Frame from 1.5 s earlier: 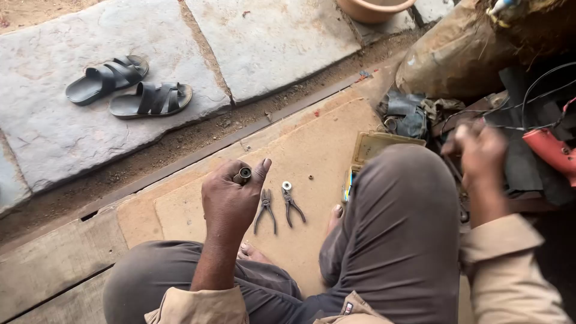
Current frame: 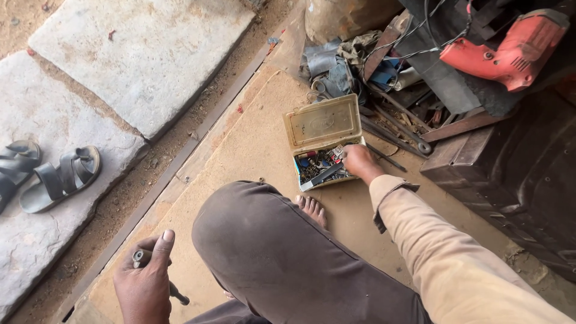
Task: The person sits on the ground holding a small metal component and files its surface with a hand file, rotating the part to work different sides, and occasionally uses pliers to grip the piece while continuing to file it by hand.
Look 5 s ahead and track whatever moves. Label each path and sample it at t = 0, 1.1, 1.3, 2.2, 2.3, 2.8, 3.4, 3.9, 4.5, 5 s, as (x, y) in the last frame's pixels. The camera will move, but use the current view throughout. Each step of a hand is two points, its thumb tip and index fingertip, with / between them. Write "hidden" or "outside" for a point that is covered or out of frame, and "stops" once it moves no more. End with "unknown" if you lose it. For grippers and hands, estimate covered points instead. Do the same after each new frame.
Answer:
thin L-shaped metal rod tool: hidden hidden hidden (211, 93) (159, 161) (118, 233) (154, 229) (159, 231) (153, 237) (159, 242)
left hand: (168, 234)/(168, 244) (164, 236)/(165, 244) (164, 237)/(164, 245) (159, 242)/(158, 270) (152, 247)/(157, 273) (159, 250)/(160, 278) (162, 248)/(162, 272) (163, 247)/(163, 269) (161, 248)/(163, 271) (158, 249)/(161, 271)
right hand: (343, 160)/(344, 159) (339, 157)/(343, 154) (342, 164)/(343, 162) (209, 130)/(187, 117) (166, 191)/(145, 188) (123, 262)/(98, 261) (159, 256)/(142, 252) (162, 260)/(143, 259) (156, 266)/(139, 267) (157, 267)/(138, 266)

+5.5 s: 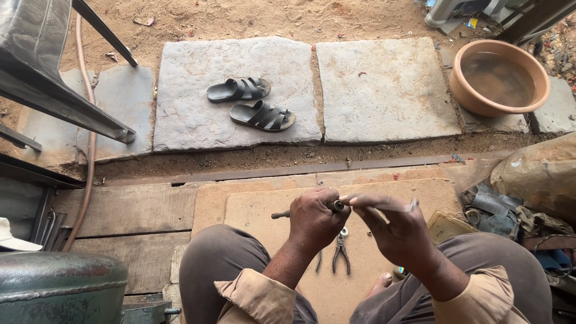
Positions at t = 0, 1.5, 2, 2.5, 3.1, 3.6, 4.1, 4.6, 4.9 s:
thin L-shaped metal rod tool: (385, 205) (389, 208) (388, 216) (391, 202) (387, 203) (388, 201) (387, 197) stops
right hand: (357, 213)/(353, 205) (360, 214)/(356, 203) (357, 218)/(353, 207) (366, 209)/(363, 199) (362, 211)/(358, 201) (362, 210)/(359, 201) stops

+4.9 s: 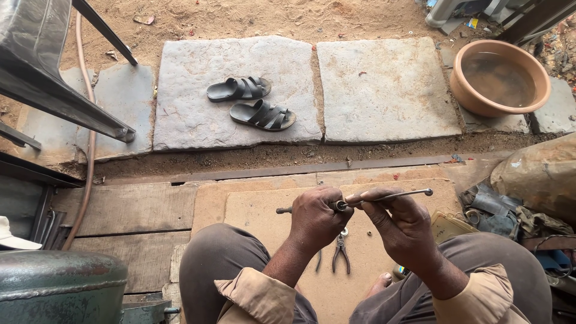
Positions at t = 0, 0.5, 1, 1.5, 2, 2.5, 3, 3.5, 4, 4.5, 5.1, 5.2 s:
dark metal valve fitting with angled stem: (336, 206) (336, 206) (336, 206) (336, 206) (336, 206) (336, 206) (334, 209) (336, 201) (351, 203) (359, 212) (371, 206) (372, 207)
thin L-shaped metal rod tool: (391, 196) (390, 197) (390, 197) (393, 197) (390, 197) (391, 198) (527, 134) hidden hidden hidden hidden hidden
left hand: (349, 202)/(336, 214) (350, 203)/(337, 214) (349, 203)/(336, 214) (349, 203)/(335, 214) (350, 203)/(336, 214) (351, 203)/(336, 214) (350, 200)/(336, 216) (357, 194)/(336, 210) (374, 197)/(351, 212) (376, 209)/(360, 218) (387, 204)/(370, 217) (389, 204)/(371, 217)
right hand: (368, 208)/(365, 199) (367, 209)/(364, 199) (365, 209)/(362, 198) (368, 209)/(365, 199) (365, 209)/(362, 199) (366, 209)/(363, 200) (496, 149)/(497, 148) outside (553, 172)/(555, 173) (373, 224)/(379, 221) (363, 226)/(368, 224) (363, 229)/(366, 227)

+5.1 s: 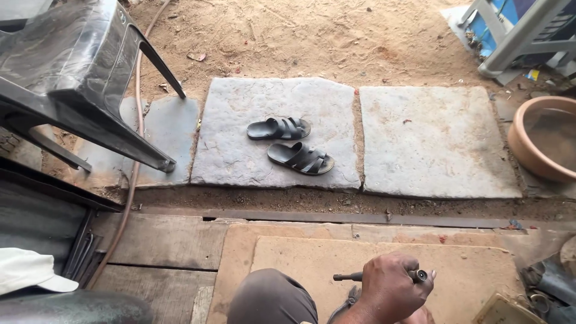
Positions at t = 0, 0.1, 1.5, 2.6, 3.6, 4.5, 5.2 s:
dark metal valve fitting with angled stem: (412, 275) (414, 277) (420, 274) (394, 290) (392, 294) stops
small metal nut: hidden hidden (456, 254) (396, 276) stops
left hand: (432, 276)/(411, 288) (435, 277)/(413, 288) (420, 290)/(431, 280) (393, 285)/(401, 301) (396, 289)/(401, 291) stops
right hand: (395, 281)/(400, 279) (395, 284)/(398, 281) (479, 273)/(470, 254) (418, 296)/(408, 278) stops

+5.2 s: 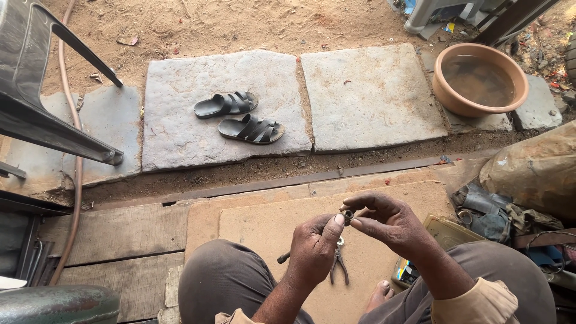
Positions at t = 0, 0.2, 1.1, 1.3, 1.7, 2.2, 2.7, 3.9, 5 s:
dark metal valve fitting with angled stem: (338, 223) (339, 223) (339, 224) (339, 224) (340, 224) (340, 223) (340, 223) (339, 224) (343, 246)
small metal nut: (348, 215) (348, 217) (348, 218) (348, 218) (348, 218) (350, 216) (350, 216) (348, 218) (355, 241)
left hand: (339, 217)/(347, 222) (339, 218)/(347, 222) (339, 218)/(348, 223) (340, 218)/(348, 224) (340, 218)/(348, 224) (341, 219)/(347, 227) (341, 220)/(346, 227) (341, 220)/(347, 226) (347, 243)/(355, 243)
right hand: (357, 222)/(349, 206) (357, 222)/(348, 207) (356, 222)/(349, 209) (357, 223)/(350, 210) (355, 223)/(349, 210) (356, 225)/(349, 210) (356, 224)/(350, 211) (355, 224)/(349, 212) (361, 244)/(353, 231)

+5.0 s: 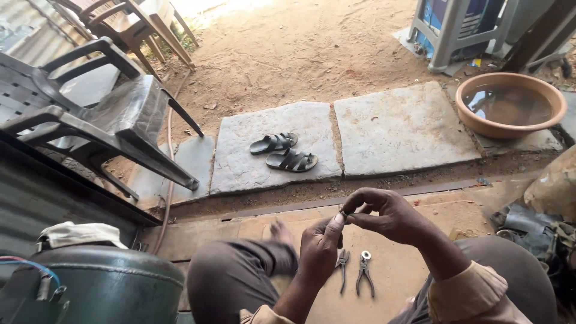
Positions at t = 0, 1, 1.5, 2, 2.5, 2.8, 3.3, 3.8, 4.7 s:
dark metal valve fitting with angled stem: (338, 223) (341, 212) (343, 215) (344, 212) (347, 216) (348, 213) (346, 215) (348, 215) (354, 219)
small metal nut: (346, 217) (347, 207) (353, 212) (357, 212) (358, 214) (357, 210) (357, 212) (358, 214) (362, 218)
left hand: (339, 218)/(350, 224) (342, 208)/(352, 214) (344, 211)/(351, 218) (344, 208)/(353, 214) (348, 211)/(354, 218) (348, 210)/(354, 214) (345, 212)/(355, 216) (347, 212)/(355, 219) (354, 211)/(357, 231)
right hand: (349, 218)/(344, 210) (353, 212)/(349, 204) (359, 218)/(353, 209) (362, 216)/(357, 208) (364, 216)/(358, 208) (363, 216)/(357, 208) (364, 218)/(357, 206) (365, 219)/(359, 210) (370, 219)/(364, 211)

